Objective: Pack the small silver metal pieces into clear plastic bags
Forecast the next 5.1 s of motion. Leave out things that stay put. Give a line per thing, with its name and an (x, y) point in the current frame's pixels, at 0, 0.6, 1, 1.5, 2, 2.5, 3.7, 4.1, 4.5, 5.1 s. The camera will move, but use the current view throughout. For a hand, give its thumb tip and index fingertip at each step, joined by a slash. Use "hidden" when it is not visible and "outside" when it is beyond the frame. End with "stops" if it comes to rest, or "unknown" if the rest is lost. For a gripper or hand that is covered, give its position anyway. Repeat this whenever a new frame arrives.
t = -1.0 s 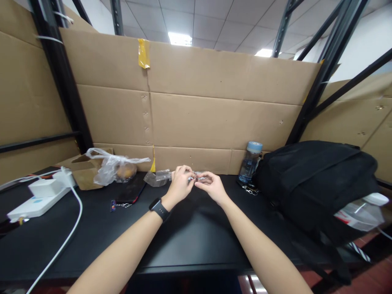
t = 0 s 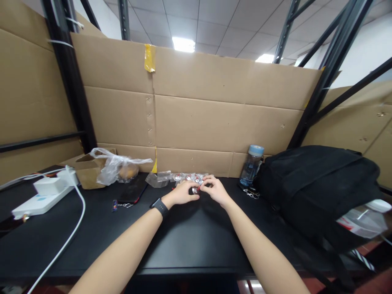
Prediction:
silver metal disc: (195, 190) (200, 204) stops
silver metal disc: hidden (214, 194) (214, 191) (205, 180) (204, 182) (204, 182) (199, 183) (197, 204) stops
small clear plastic bag: (163, 177) (163, 177) (163, 177) (163, 177) (163, 177) (163, 177) (163, 177) (169, 176) (165, 176) (191, 188)
left hand: (198, 198)/(202, 188) (178, 193)/(179, 197) (190, 188)/(191, 187) (196, 180)/(197, 183) (195, 183)/(197, 184) (195, 180)/(196, 183) (194, 183)/(196, 181) (168, 182)/(172, 181) (162, 180)/(161, 177) (189, 189)/(190, 188)
right hand: (200, 187)/(201, 187) (214, 202)/(211, 191) (215, 197)/(212, 191) (199, 186)/(199, 180) (199, 185)/(198, 180) (199, 187)/(198, 180) (204, 180)/(203, 183) (192, 196)/(192, 198) (194, 196)/(192, 194) (199, 207)/(196, 203)

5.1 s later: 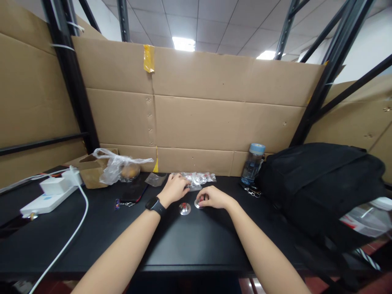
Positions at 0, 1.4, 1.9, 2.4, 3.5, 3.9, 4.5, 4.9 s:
silver metal disc: (184, 209) (191, 180) (195, 182) (210, 183) (202, 194) (198, 197) (198, 194) (197, 193)
silver metal disc: (199, 203) (199, 180) (199, 182) (212, 182) (204, 193) (199, 196) (198, 194) (198, 193)
small clear plastic bag: (191, 187) (194, 188) (194, 188) (198, 193) (198, 195) (198, 199) (198, 194) (197, 193)
left hand: (190, 188)/(191, 188) (194, 179)/(195, 181) (196, 182)/(196, 183) (193, 200)/(196, 198) (193, 208)/(202, 208) (190, 208)/(200, 211) (192, 196)/(190, 195) (188, 190)/(187, 184)
right hand: (200, 206)/(197, 202) (199, 179)/(199, 180) (200, 180)/(198, 176) (205, 189)/(205, 183) (205, 200)/(202, 195) (201, 194)/(201, 188) (204, 198)/(203, 198) (205, 195)/(203, 183)

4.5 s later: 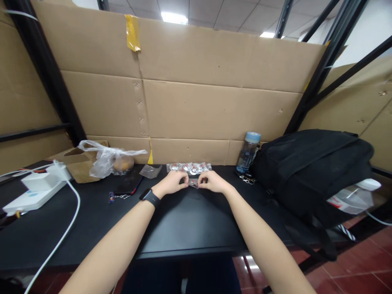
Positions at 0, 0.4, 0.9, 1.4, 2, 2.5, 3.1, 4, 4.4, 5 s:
small clear plastic bag: (150, 171) (150, 171) (150, 171) (150, 171) (150, 171) (150, 171) (150, 171) (168, 165) (165, 169) (165, 169)
left hand: (188, 185)/(186, 185) (184, 180)/(183, 174) (189, 181)/(193, 181) (184, 186)/(192, 184) (187, 181)/(188, 182) (186, 180)/(186, 181) (168, 171)/(171, 169) (174, 179)/(176, 178) (176, 179)/(175, 181) (180, 174)/(180, 176)
right hand: (200, 187)/(199, 187) (201, 184)/(199, 173) (203, 184)/(197, 181) (199, 186)/(194, 182) (201, 180)/(197, 173) (199, 182)/(196, 175) (196, 177)/(193, 176) (210, 187)/(208, 179) (202, 184)/(201, 176) (200, 181)/(199, 171)

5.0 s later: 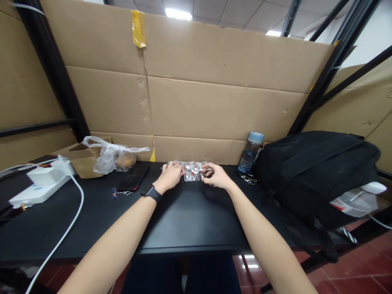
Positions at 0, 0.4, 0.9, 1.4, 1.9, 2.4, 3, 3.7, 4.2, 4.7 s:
silver metal disc: (208, 172) (204, 169) (203, 168) (203, 169) (202, 169) (200, 170) (193, 175) (193, 195) stops
left hand: (182, 172)/(183, 174) (194, 170)/(195, 169) (195, 168)/(195, 170) (195, 169)/(196, 171) (194, 169)/(195, 169) (195, 170)/(195, 172) (197, 178)/(197, 174) (173, 176)/(173, 178) (185, 171)/(184, 171) (189, 171)/(190, 171)
right hand: (202, 180)/(202, 170) (198, 173)/(200, 165) (198, 174)/(200, 165) (198, 174)/(199, 166) (197, 174)/(198, 167) (198, 170)/(197, 170) (200, 170)/(199, 173) (205, 184)/(203, 178) (211, 187)/(211, 179) (212, 191)/(209, 182)

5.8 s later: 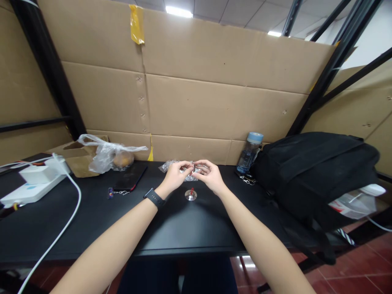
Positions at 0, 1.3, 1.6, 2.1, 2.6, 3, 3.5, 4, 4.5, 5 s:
silver metal disc: (190, 195) (190, 195) (190, 195) (191, 196) (191, 195) (189, 184) (190, 170) (191, 171) (207, 168) (212, 174)
silver metal disc: (200, 170) (199, 169) (198, 171) (202, 186) (200, 189) (199, 187) (197, 170) (196, 171) (208, 168) (213, 174)
small clear plastic bag: (165, 167) (165, 167) (165, 167) (165, 167) (165, 167) (165, 167) (165, 167) (165, 167) (167, 167) (199, 182)
left hand: (193, 168)/(194, 168) (192, 170)/(193, 171) (193, 170)/(196, 168) (194, 191)/(192, 190) (189, 192)/(192, 195) (187, 181)/(188, 185) (192, 169)/(192, 170) (193, 170)/(193, 171) (166, 165)/(165, 165) (193, 193)/(198, 190)
right hand: (194, 175)/(196, 165) (196, 170)/(195, 170) (196, 171)/(197, 173) (204, 179)/(203, 182) (202, 191)/(199, 188) (202, 186)/(201, 187) (196, 169)/(198, 170) (194, 174)/(192, 163) (199, 171)/(200, 160) (207, 183)/(208, 177)

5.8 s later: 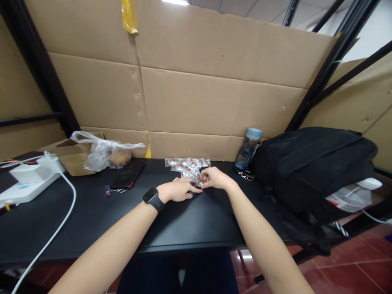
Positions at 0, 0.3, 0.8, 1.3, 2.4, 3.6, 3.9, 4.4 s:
silver metal disc: (202, 180) (200, 180) (199, 180) (198, 180) (198, 180) (197, 175) (195, 171) (190, 171)
silver metal disc: (203, 179) (201, 179) (200, 180) (199, 180) (199, 180) (197, 175) (196, 171) (190, 171)
small clear plastic bag: (197, 185) (198, 186) (199, 188) (198, 181) (199, 181) (197, 176) (195, 172) (189, 172)
left hand: (191, 196)/(202, 193) (191, 196)/(202, 192) (187, 191)/(199, 195) (193, 181)/(192, 182) (196, 185)/(196, 182) (190, 176)/(190, 177) (189, 170)/(188, 173) (174, 161)/(170, 161)
right hand: (203, 189)/(202, 182) (201, 185)/(201, 177) (196, 181)/(197, 173) (203, 184)/(205, 182) (207, 184)/(199, 179) (201, 177)/(202, 180) (199, 172)/(199, 174) (197, 168)/(197, 169)

